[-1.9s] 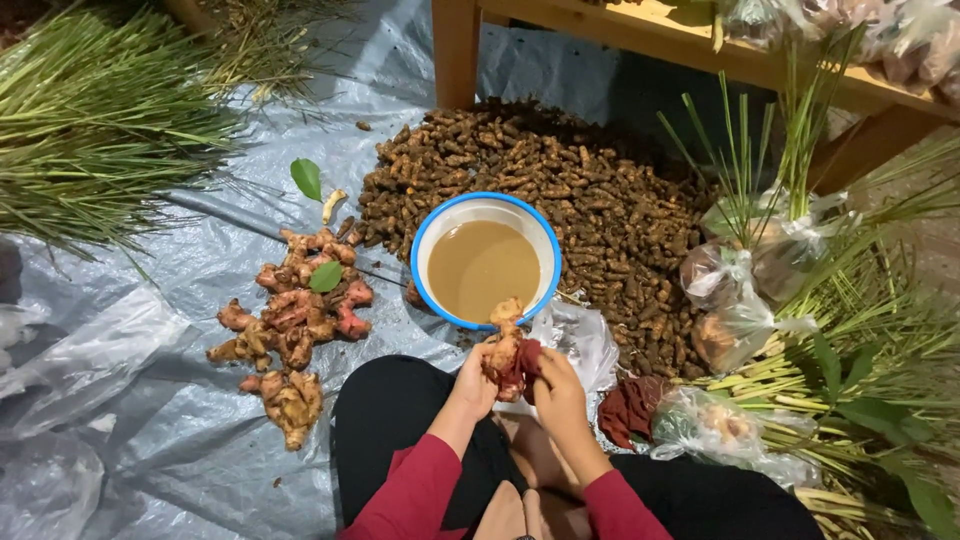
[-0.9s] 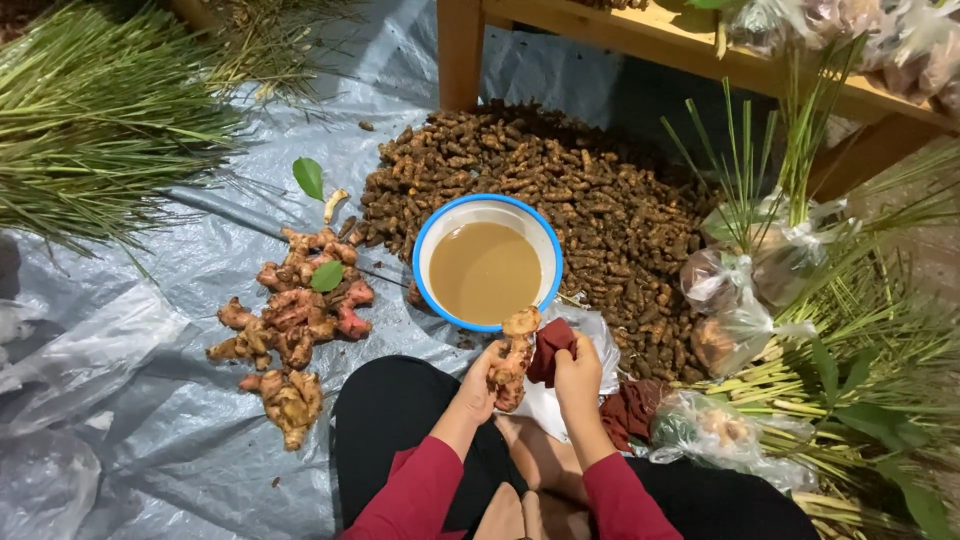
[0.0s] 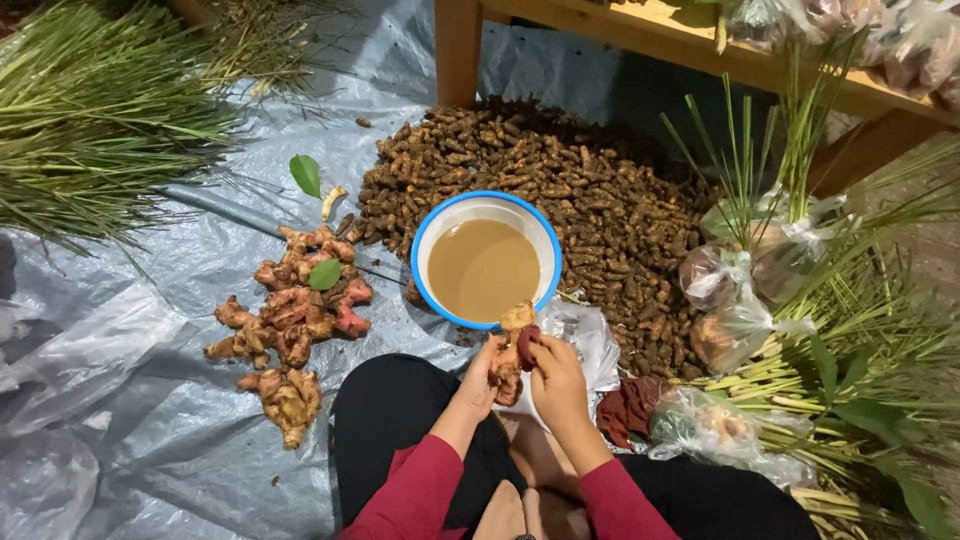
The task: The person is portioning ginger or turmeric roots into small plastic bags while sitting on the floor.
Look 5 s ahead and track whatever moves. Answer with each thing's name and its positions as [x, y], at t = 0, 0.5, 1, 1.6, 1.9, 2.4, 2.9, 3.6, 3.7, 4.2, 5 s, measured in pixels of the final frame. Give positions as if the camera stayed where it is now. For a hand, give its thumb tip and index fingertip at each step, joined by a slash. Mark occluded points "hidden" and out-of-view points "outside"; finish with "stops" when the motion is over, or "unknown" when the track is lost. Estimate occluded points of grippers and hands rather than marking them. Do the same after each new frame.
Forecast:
dark red wiping cloth: [528, 347] [528, 367] [519, 363] [516, 366] [524, 361] [533, 343] [531, 354] [541, 358] [546, 361] [531, 369] [550, 362]
left hand: [491, 337]/[511, 343] [488, 329]/[512, 339] [481, 337]/[511, 338] [484, 330]/[511, 334] [492, 338]/[512, 340] [513, 354]/[512, 340] [512, 349]/[514, 338] [505, 348]/[507, 341] [498, 345]/[501, 350] [505, 345]/[499, 350] [493, 340]/[494, 350]
right hand: [539, 362]/[524, 347] [545, 375]/[528, 366] [530, 375]/[516, 357] [525, 382]/[511, 363] [530, 376]/[520, 356] [546, 361]/[530, 347] [539, 376]/[523, 360] [552, 374]/[534, 365] [555, 371]/[542, 359] [539, 386]/[520, 379] [558, 375]/[549, 349]

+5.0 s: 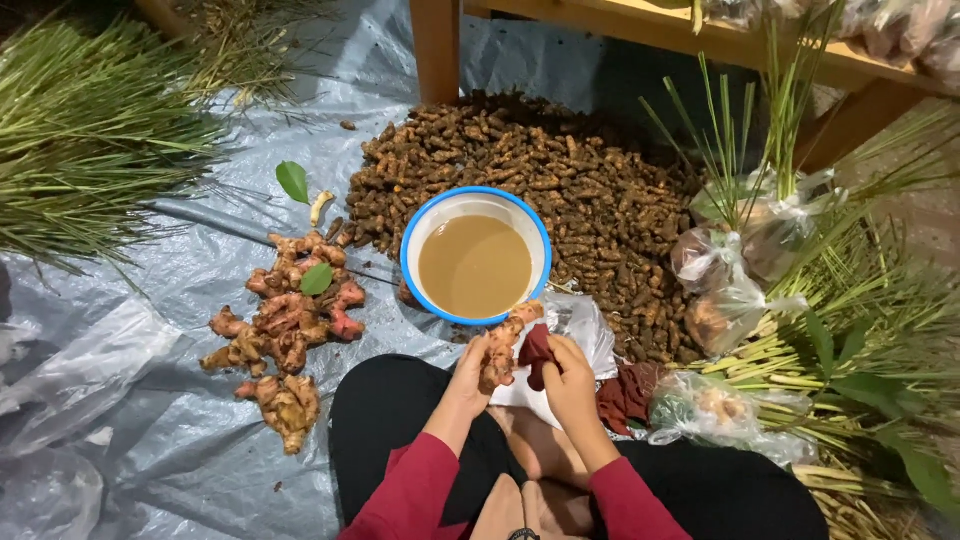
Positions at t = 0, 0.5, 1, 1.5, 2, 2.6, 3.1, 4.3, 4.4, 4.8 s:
knobby ginger root: [504, 343] [506, 347] [504, 341] [505, 338] [503, 338] [534, 358] [625, 362] [561, 359] [560, 362] [555, 352]
dark red wiping cloth: [535, 353] [528, 337] [529, 343] [556, 371] [628, 407] [600, 419] stops
small clear plastic bag: [578, 327] [578, 327] [578, 327] [578, 327] [578, 327] [578, 327] [578, 327] [576, 353] stops
left hand: [485, 334]/[486, 344] [498, 342]/[499, 346] [488, 342]/[489, 344] [478, 340]/[489, 345] [478, 347]/[511, 343] [530, 373]/[529, 358] [541, 372]/[541, 347] [537, 355]/[550, 348] [548, 354]/[556, 351] [566, 353]/[564, 329]
right hand: [550, 365]/[539, 340] [531, 360]/[519, 337] [535, 358]/[530, 333] [570, 377]/[562, 349] [634, 414]/[618, 390] [573, 408]/[563, 384] [609, 385]/[612, 379] [568, 376]/[565, 363] [565, 364]/[569, 364] [566, 361]/[568, 358]

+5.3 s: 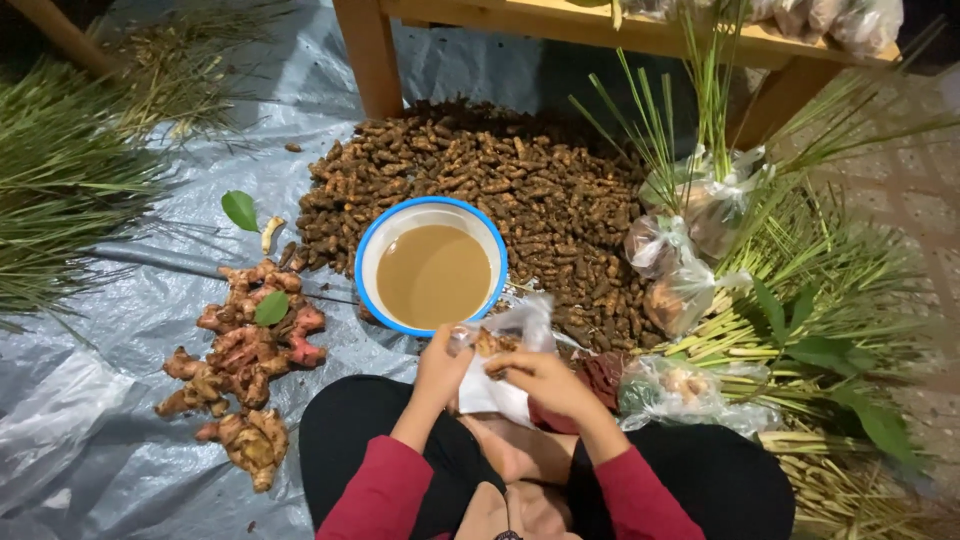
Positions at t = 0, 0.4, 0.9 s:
left hand: [472, 346]/[466, 327] [458, 355]/[449, 340] [451, 351]/[428, 335]
right hand: [511, 378]/[491, 368] [611, 379]/[595, 355] [565, 412]/[565, 404]

